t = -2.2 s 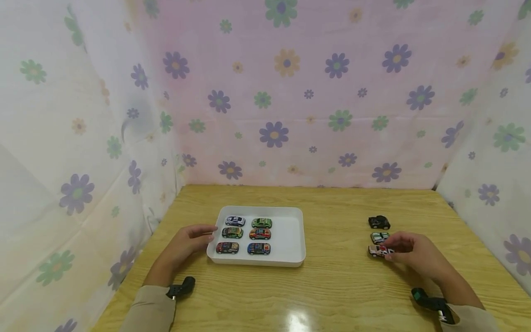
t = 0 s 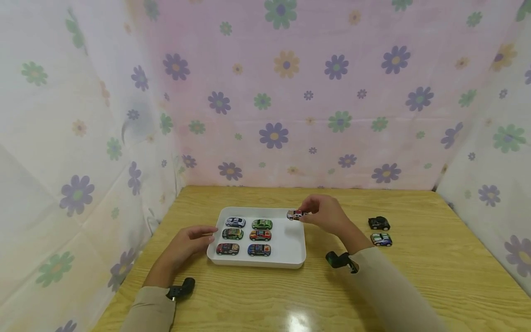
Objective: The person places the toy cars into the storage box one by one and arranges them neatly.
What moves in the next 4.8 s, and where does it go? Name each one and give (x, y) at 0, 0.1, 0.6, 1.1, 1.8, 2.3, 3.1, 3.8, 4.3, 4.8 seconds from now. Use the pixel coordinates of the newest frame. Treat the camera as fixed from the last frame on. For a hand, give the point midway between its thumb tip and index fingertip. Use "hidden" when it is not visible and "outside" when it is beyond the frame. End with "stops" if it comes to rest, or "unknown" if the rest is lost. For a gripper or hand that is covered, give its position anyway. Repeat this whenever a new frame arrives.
red and white toy car: (297, 215) (293, 215) (285, 219) (283, 225) stops
right hand: (294, 215) (291, 215) (281, 218) (280, 224) (280, 224) (280, 225) (279, 215) (348, 217) (380, 230) (379, 236)

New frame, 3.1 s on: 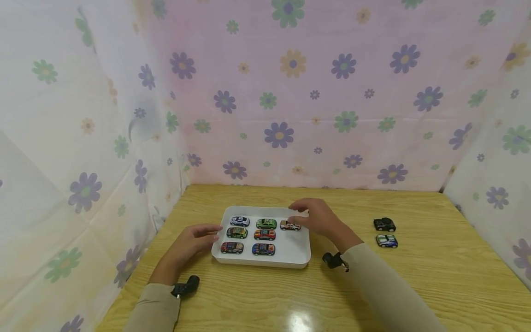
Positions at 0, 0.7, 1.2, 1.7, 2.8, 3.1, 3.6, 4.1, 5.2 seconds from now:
white, green and blue toy car: (387, 242) (387, 242) (387, 242) (387, 241) (365, 222) (352, 217) (321, 217) (301, 222) (292, 236)
right hand: (284, 215) (353, 218) (385, 232) (384, 237) (363, 220) (349, 215) (316, 215) (298, 220) (286, 233)

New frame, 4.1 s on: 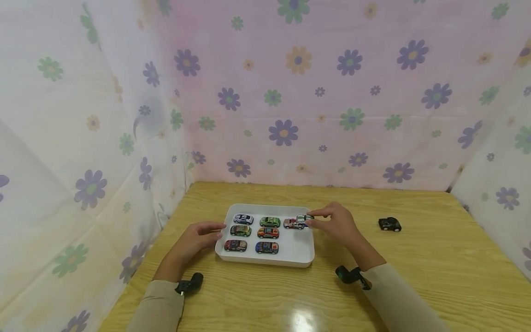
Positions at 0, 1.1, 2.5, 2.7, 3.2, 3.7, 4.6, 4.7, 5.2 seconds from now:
white, green and blue toy car: (305, 220) (296, 234) stops
right hand: (301, 219) (290, 232) (290, 232) (290, 232) (302, 219) (337, 206) (389, 213) (391, 214) (388, 218)

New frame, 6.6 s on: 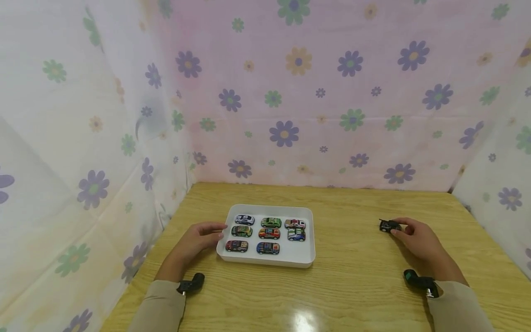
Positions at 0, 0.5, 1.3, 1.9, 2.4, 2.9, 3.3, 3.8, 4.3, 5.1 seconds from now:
black toy vehicle: (390, 226) (390, 225) (385, 222) (371, 217) (353, 218) (335, 224) (317, 228) (302, 240) (298, 244) (297, 246)
right hand: (385, 225) (385, 225) (381, 221) (367, 216) (348, 217) (330, 225) (312, 230) (297, 241) (290, 246) (291, 248)

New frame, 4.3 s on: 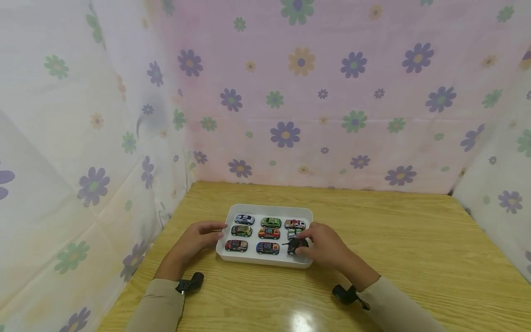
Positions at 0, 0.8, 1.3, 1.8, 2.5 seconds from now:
right hand: (290, 246) (291, 249) (291, 248) (300, 228) (310, 230)

